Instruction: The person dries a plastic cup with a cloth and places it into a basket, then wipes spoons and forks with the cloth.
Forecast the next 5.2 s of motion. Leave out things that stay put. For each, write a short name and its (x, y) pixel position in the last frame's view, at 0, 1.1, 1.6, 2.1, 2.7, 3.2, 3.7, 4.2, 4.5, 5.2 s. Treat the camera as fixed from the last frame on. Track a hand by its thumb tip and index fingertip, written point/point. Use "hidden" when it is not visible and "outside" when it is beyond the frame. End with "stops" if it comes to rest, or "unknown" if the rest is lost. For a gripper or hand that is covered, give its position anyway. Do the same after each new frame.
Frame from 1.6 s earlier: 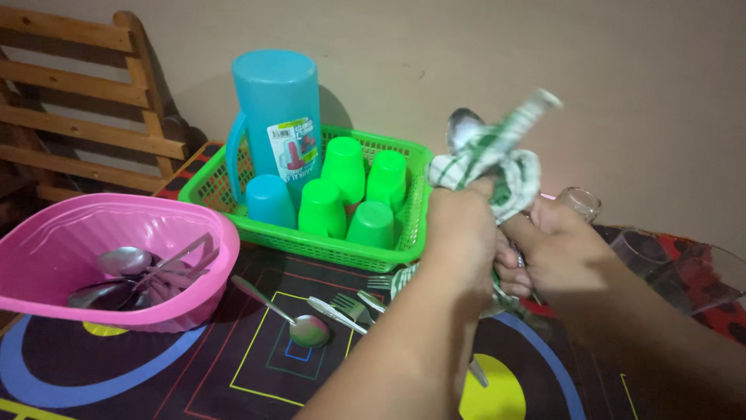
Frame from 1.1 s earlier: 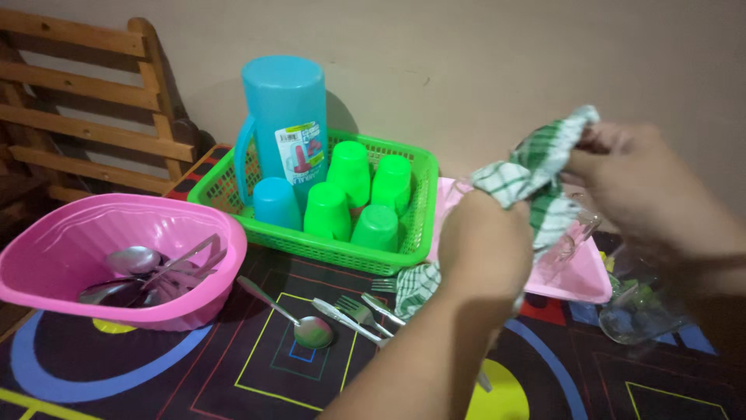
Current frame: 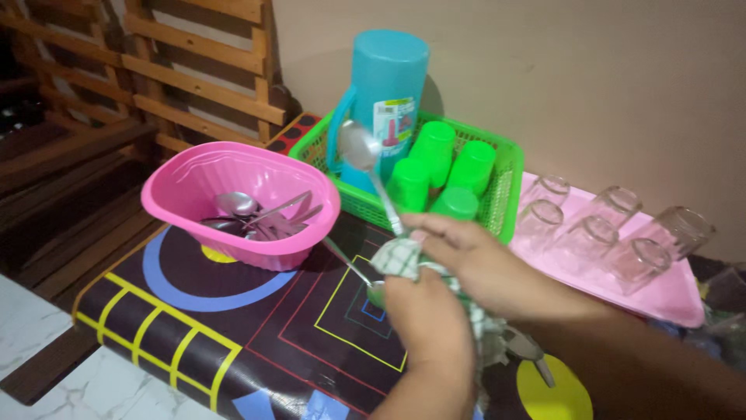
green and white checked cloth: (449, 292) (420, 325) (426, 298) (490, 231) (555, 191) (554, 203) (540, 222) (587, 300) (571, 309) (591, 236)
metal spoon: (356, 268) (347, 268) (399, 231) (656, 217) (569, 220) (573, 214) (619, 194) (633, 260) (628, 285) (672, 217)
left hand: (425, 263)/(429, 259) (363, 301)/(361, 305) (375, 287)/(380, 285) (467, 199)/(491, 196) (541, 169)/(538, 168) (530, 177)/(540, 180) (554, 175)/(545, 170) (575, 280)/(573, 258) (556, 282)/(580, 276) (584, 199)/(596, 182)
right hand: (412, 238)/(392, 225) (391, 299)/(377, 288) (435, 245)/(433, 225) (650, 151)/(655, 149) (605, 256)/(581, 282) (602, 263)/(602, 299) (682, 231)/(668, 255) (703, 274)/(682, 288) (719, 304)/(689, 306) (735, 238)/(705, 248)

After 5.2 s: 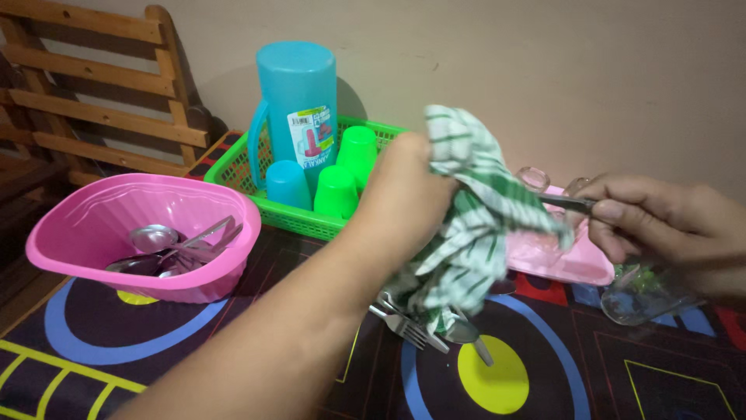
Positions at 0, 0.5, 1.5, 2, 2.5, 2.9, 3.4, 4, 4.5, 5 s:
green and white checked cloth: (472, 222) (436, 165) (442, 220) (434, 218) (472, 176) (464, 183) (410, 196) (404, 226) (411, 220) (403, 226)
metal spoon: (530, 196) (435, 200) (436, 190) (446, 182) (443, 159) (431, 166) (427, 225) (430, 231) (436, 209) (425, 212)
left hand: (461, 189)/(470, 172) (407, 150)/(417, 152) (424, 162)/(438, 162) (422, 145)/(436, 148) (447, 160)/(458, 168) (440, 177)/(453, 187) (390, 181)/(401, 181) (387, 175)/(390, 180) (394, 153)/(402, 162) (386, 161)/(391, 166)
right hand: (596, 205)/(579, 217) (449, 233)/(437, 248) (469, 234)/(449, 248) (475, 219)/(471, 236) (454, 193)/(453, 222) (449, 204)/(451, 237) (438, 249)/(426, 265) (453, 254)/(441, 275) (467, 231)/(455, 260) (467, 241)/(457, 268)

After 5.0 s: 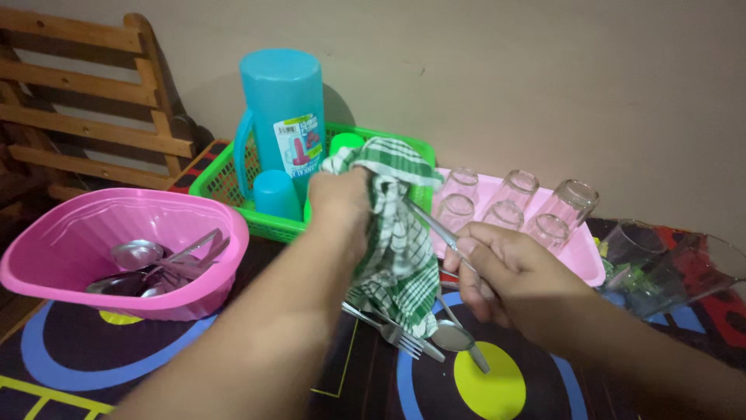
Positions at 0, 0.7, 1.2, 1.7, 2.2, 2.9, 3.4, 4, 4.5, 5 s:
green and white checked cloth: (396, 228) (400, 250) (455, 165) (511, 215) (530, 236) (498, 276) (436, 294) (340, 325) (319, 299) (382, 306)
metal spoon: (420, 213) (458, 202) (446, 200) (495, 164) (503, 154) (510, 149) (455, 168) (233, 236) (155, 261) (155, 261)
left hand: (378, 161)/(383, 166) (391, 189)/(442, 159) (419, 150)/(425, 140) (499, 170)/(486, 188) (505, 178)/(519, 181) (499, 217)/(508, 208) (417, 262)/(428, 249) (286, 279)/(302, 273) (275, 271)/(290, 270) (439, 277)/(438, 259)
right hand: (463, 243)/(453, 271) (531, 206)/(518, 218) (467, 239)/(462, 271) (543, 121)/(509, 154) (500, 120)/(482, 140) (527, 89)/(499, 105) (474, 102)/(452, 117) (282, 277)/(269, 270) (336, 285)/(326, 298) (476, 283)/(465, 279)

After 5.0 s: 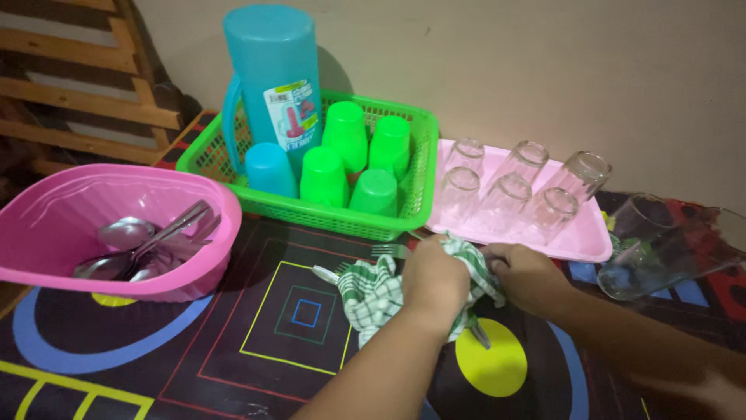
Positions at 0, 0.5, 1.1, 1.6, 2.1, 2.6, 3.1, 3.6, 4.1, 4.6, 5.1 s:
green and white checked cloth: (390, 289) (392, 288) (500, 115) (545, 160) (514, 107) (518, 110) (477, 146) (458, 174) (451, 138) (430, 141) (429, 142)
metal spoon: (485, 261) (502, 275) (583, 155) (568, 133) (555, 103) (535, 106) (535, 126) (543, 114) (551, 91) (500, 106) (479, 117)
left hand: (451, 258)/(449, 239) (463, 256)/(457, 255) (459, 57)/(488, 22) (518, 112)/(514, 80) (473, 60)/(469, 25) (502, 81)/(503, 83) (447, 89)/(453, 54) (465, 102)/(501, 75) (437, 83)/(469, 62) (425, 14)/(422, 2) (413, 47)/(425, 59)
right hand: (489, 263)/(476, 259) (506, 294)/(504, 284) (606, 145)/(628, 87) (587, 131)/(557, 92) (562, 152)/(544, 199) (531, 166)/(522, 190) (543, 165)/(516, 186) (586, 121)/(585, 144) (580, 117)/(556, 150) (521, 146)/(504, 186) (505, 158)/(495, 189)

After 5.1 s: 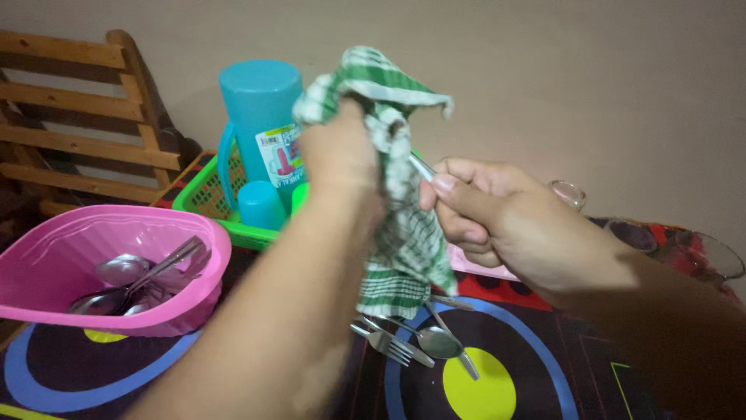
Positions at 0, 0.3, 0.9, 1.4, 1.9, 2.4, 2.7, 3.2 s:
green and white checked cloth: (394, 175) (393, 178) (441, 161) (419, 190) (390, 205) (455, 176) (433, 166) (503, 200)
metal spoon: (408, 157) (417, 154) (434, 142) (423, 153) (439, 175) (437, 164) (428, 166) (489, 147)
left hand: (376, 97)/(388, 106) (374, 100)/(381, 104) (411, 124)/(410, 125) (408, 133)/(414, 134) (385, 168)/(394, 162) (439, 154)/(447, 156) (402, 121)/(420, 137) (480, 172)/(474, 167)
right hand: (448, 189)/(440, 215) (450, 179)/(440, 207) (457, 180)/(450, 205) (460, 192)/(447, 213) (468, 196)/(474, 230) (447, 193)/(459, 215) (438, 191)/(428, 217) (507, 96)/(471, 120)

